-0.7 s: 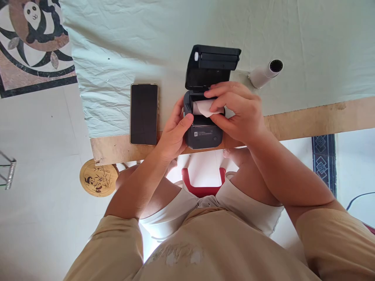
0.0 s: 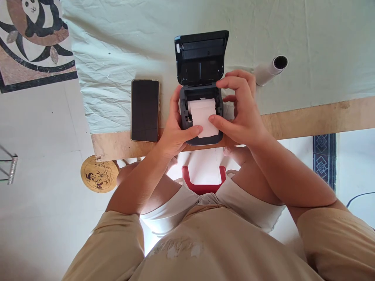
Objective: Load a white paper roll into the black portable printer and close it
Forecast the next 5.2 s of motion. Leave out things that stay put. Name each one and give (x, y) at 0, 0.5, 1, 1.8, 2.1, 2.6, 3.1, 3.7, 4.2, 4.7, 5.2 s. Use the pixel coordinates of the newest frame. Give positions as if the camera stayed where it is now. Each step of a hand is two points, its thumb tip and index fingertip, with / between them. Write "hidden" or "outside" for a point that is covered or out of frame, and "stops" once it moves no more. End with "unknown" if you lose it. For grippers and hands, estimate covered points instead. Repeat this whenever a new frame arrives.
black portable printer: (202, 108) (208, 111) (204, 112) (203, 113) (204, 114) (205, 115) (204, 114) (205, 112) (210, 111) (210, 113) (204, 107)
white paper roll with narrow core: (203, 112) (209, 120) (206, 129) (206, 135) (208, 136) (208, 136) (208, 134) (205, 130) (212, 116) (215, 120) (262, 79)
left hand: (204, 125)/(184, 85) (209, 132)/(192, 87) (205, 131)/(184, 88) (186, 109)/(187, 86) (192, 114)/(186, 85) (194, 116)/(186, 85) (181, 103)/(188, 85) (181, 102)/(191, 85) (201, 114)/(196, 86) (204, 117)/(200, 90) (192, 109)/(189, 84)
right hand: (212, 119)/(215, 88) (241, 97)/(253, 45) (218, 119)/(217, 102) (218, 118)/(216, 79) (217, 122)/(212, 84) (216, 123)/(213, 87) (225, 108)/(217, 78) (218, 123)/(221, 79) (229, 96)/(233, 99) (218, 120)/(215, 114) (255, 91)/(255, 77)

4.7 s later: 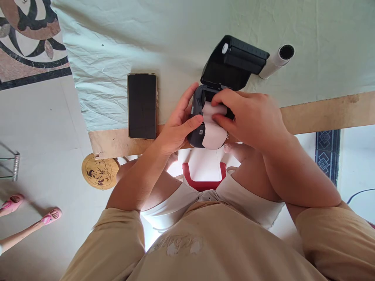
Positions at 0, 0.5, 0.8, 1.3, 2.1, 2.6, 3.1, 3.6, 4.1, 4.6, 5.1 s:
black portable printer: (210, 108) (203, 102) (200, 99) (201, 100) (202, 100) (203, 101) (204, 104) (204, 105) (202, 103) (205, 106) (206, 106)
white paper roll with narrow core: (214, 116) (266, 69) (257, 79) (237, 80) stops
white paper roll with wide black core: (277, 61) (277, 61) (277, 61) (277, 61) (274, 62) (291, 51) (239, 89) (206, 99) (201, 110) (207, 116) (207, 121)
left hand: (203, 113)/(199, 83) (190, 105)/(187, 77) (184, 101)/(185, 78) (188, 103)/(186, 78) (188, 104)/(187, 78) (189, 105)/(188, 78) (194, 112)/(188, 80) (197, 110)/(189, 80) (200, 114)/(186, 80) (206, 126)/(190, 80) (204, 126)/(187, 81)
right hand: (218, 115)/(215, 110) (258, 84)/(259, 68) (241, 79)/(248, 75) (230, 92)/(235, 67) (263, 77)/(273, 45) (284, 71)/(301, 32) (229, 110)/(239, 52) (219, 104)/(212, 106) (202, 129)/(204, 128) (241, 94)/(255, 59) (225, 112)/(228, 93)

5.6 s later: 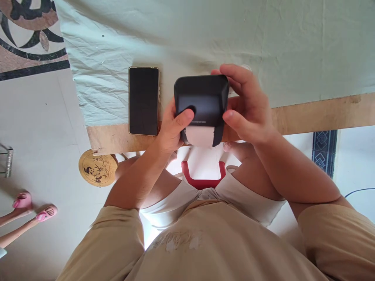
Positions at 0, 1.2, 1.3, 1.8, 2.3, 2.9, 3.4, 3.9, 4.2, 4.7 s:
black portable printer: (201, 108) (208, 107) (208, 105) (208, 104) (209, 105) (214, 101) (215, 103) (214, 101) stops
white paper roll with wide black core: (200, 135) (206, 131) (207, 130) (206, 129) (207, 130) (218, 105) (217, 114) (260, 88) (306, 60) (280, 63)
right hand: (221, 117)/(219, 70) (213, 121)/(218, 73) (212, 120)/(218, 72) (214, 125)/(220, 69) (218, 124)/(221, 68) (235, 89)/(243, 93) (220, 115)/(218, 108) unknown

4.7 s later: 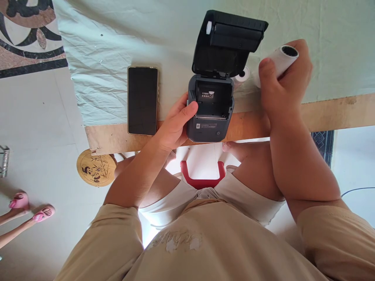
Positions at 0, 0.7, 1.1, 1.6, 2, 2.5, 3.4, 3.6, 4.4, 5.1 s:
white paper roll with narrow core: (241, 77) (241, 77) (238, 77) (237, 82) (240, 79) (241, 78) (238, 84) (242, 76) (259, 80) (215, 100)
white paper roll with wide black core: (277, 65) (261, 62) stops
right hand: (265, 59)/(275, 67) (270, 77)/(278, 44) (236, 91)/(229, 65) (230, 94)/(229, 80) (236, 89)/(233, 59) (236, 89)/(236, 59) (235, 92)/(227, 71) (233, 93)/(248, 55) (241, 96)/(263, 41) (224, 104)/(215, 109)

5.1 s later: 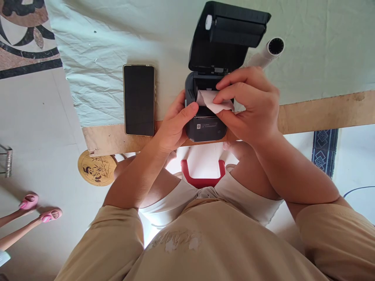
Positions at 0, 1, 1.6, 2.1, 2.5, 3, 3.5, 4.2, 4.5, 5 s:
black portable printer: (210, 98) (201, 95) (208, 99) (206, 103) (205, 103) (206, 104) (205, 105) (205, 103) stops
white paper roll with narrow core: (213, 99) (203, 106) (212, 113) (208, 129) (209, 130) (207, 131) (207, 131) (208, 128) stops
left hand: (197, 100)/(203, 93) (202, 115)/(184, 73) (210, 129)/(193, 73) (208, 127)/(188, 73) (206, 127)/(187, 74) (191, 100)/(189, 70) (192, 102)/(188, 70) (175, 87)/(189, 71) (177, 88)/(189, 66) (175, 85)/(191, 71)
right hand: (223, 103)/(214, 109) (207, 125)/(222, 72) (243, 93)/(261, 30) (219, 121)/(213, 100) (224, 117)/(212, 104) (213, 115)/(217, 66) (214, 115)/(216, 68) (227, 106)/(218, 60) (224, 112)/(217, 58) (216, 121)/(229, 53)

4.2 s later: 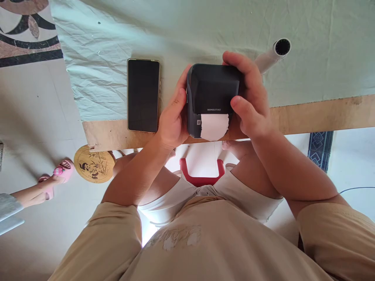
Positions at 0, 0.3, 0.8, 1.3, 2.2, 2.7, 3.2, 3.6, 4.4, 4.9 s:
black portable printer: (213, 100) (212, 99) (214, 99) (213, 98) (211, 97) (211, 93) stops
white paper roll with narrow core: (214, 126) (213, 125) (213, 124) (214, 106) (240, 91) (305, 70) (362, 39) (312, 53) (321, 51) (321, 51)
white paper roll with wide black core: (273, 55) (273, 55) (273, 55) (273, 55) (273, 55) (273, 55) (273, 55) (273, 55) (263, 61) (268, 53)
left hand: (183, 83)/(198, 67) (184, 84)/(198, 62) (183, 81)/(200, 68) (199, 95)/(203, 68) (197, 97)/(203, 73) (191, 90)/(199, 71) (194, 90)/(204, 70) (195, 91)/(202, 69) stops
right hand: (236, 103)/(228, 58) (232, 109)/(227, 55) (223, 118)/(240, 51) (265, 68)/(273, 83) (249, 102)/(240, 53) (275, 71)/(287, 70) (333, 41)/(356, 29) (299, 70)/(336, 27) (256, 73)/(254, 47) (263, 72)/(283, 19)

